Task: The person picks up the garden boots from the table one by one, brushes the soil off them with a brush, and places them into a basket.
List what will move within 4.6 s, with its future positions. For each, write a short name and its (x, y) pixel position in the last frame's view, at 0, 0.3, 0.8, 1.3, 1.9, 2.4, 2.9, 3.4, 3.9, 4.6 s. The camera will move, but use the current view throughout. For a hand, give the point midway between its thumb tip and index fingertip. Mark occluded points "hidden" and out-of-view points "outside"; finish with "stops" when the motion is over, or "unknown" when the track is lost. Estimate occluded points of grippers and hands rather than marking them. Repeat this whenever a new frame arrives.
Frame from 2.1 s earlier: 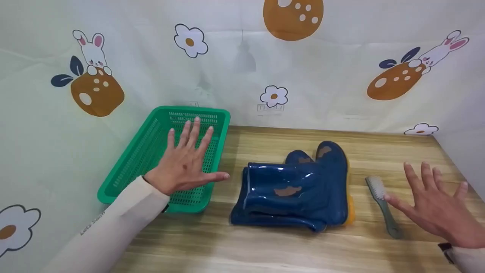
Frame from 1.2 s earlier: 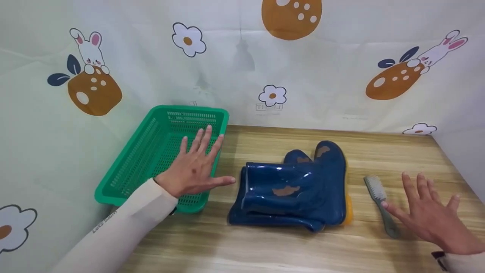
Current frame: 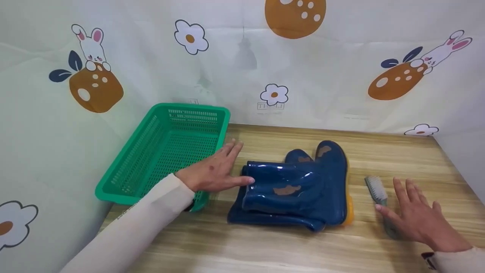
gray-green scrub brush: (381, 203) (381, 203) (381, 203) (381, 203) (381, 203) (381, 203) (377, 201) (377, 200) (376, 195) (386, 176)
left hand: (245, 163) (247, 164) (255, 168) (256, 167) (256, 169) (253, 166) (260, 161) (259, 155) (257, 152) (256, 153)
right hand: (383, 193) (383, 195) (379, 197) (380, 201) (380, 208) (381, 214) (383, 216) (381, 216) (383, 208) (390, 191)

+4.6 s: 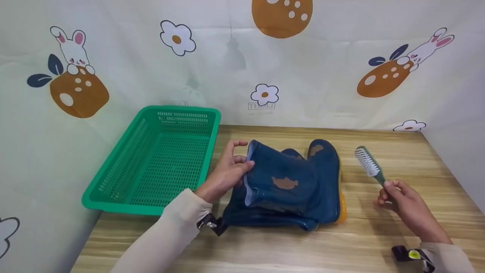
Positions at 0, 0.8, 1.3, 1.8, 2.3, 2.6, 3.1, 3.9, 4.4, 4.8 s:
gray-green scrub brush: (377, 173) (368, 168) (349, 167) (323, 175) (306, 179) (314, 183) (319, 180) (317, 186) (320, 175) (314, 190)
right hand: (381, 187) (373, 177) (361, 175) (338, 180) (315, 184) (323, 187) (328, 185) (326, 190) (329, 180) (322, 193)

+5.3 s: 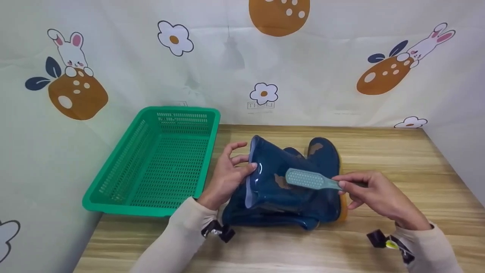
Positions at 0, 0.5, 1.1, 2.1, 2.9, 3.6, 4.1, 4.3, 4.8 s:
gray-green scrub brush: (322, 182) (314, 180) (322, 181) (312, 179) (313, 178) (312, 182) (325, 188) (315, 180) (326, 185)
right hand: (334, 184) (324, 183) (333, 183) (323, 182) (323, 181) (320, 183) (334, 187) (324, 182) (335, 184)

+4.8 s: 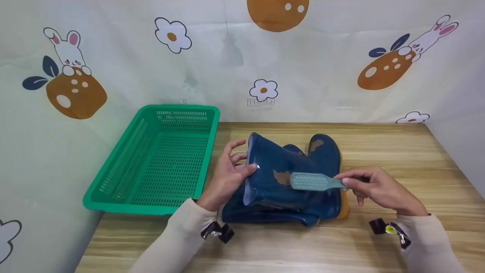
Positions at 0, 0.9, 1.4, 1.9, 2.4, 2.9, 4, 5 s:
gray-green scrub brush: (327, 182) (323, 182) (325, 171) (312, 174) (315, 182) (315, 179) (313, 171) (330, 174)
right hand: (336, 181) (332, 181) (334, 174) (321, 175) (325, 180) (325, 178) (322, 174) (340, 177)

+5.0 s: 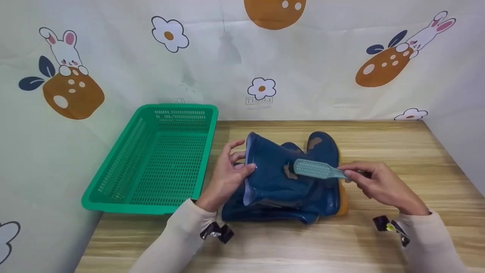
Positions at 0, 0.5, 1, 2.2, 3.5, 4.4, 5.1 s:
gray-green scrub brush: (329, 171) (317, 177) (332, 169) (330, 175) (359, 186) (374, 184) (345, 149)
left hand: (247, 155) (249, 154) (249, 154) (248, 154) (251, 152) (252, 149) (255, 141)
right hand: (339, 174) (328, 180) (344, 173) (343, 177) (373, 187) (387, 185) (356, 151)

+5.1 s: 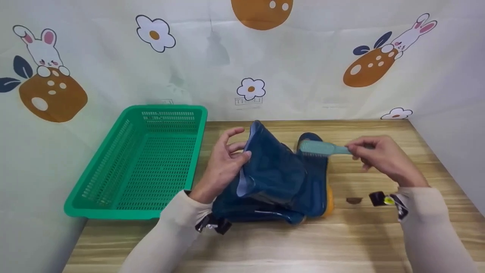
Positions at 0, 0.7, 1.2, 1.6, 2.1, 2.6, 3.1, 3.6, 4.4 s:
dark blue rubber boot: (285, 171) (293, 171) (296, 172) (295, 173) (297, 173) (296, 173) (299, 175) (293, 174) (296, 176)
gray-green scrub brush: (333, 149) (330, 145) (328, 150) (332, 139) (329, 150) (334, 138) (329, 148) (331, 140) (328, 142)
left hand: (244, 143) (254, 141) (259, 144) (259, 145) (259, 148) (259, 147) (261, 149) (252, 145) (258, 149)
right hand: (344, 151) (337, 147) (337, 152) (340, 143) (337, 151) (342, 142) (336, 148) (339, 142) (335, 142)

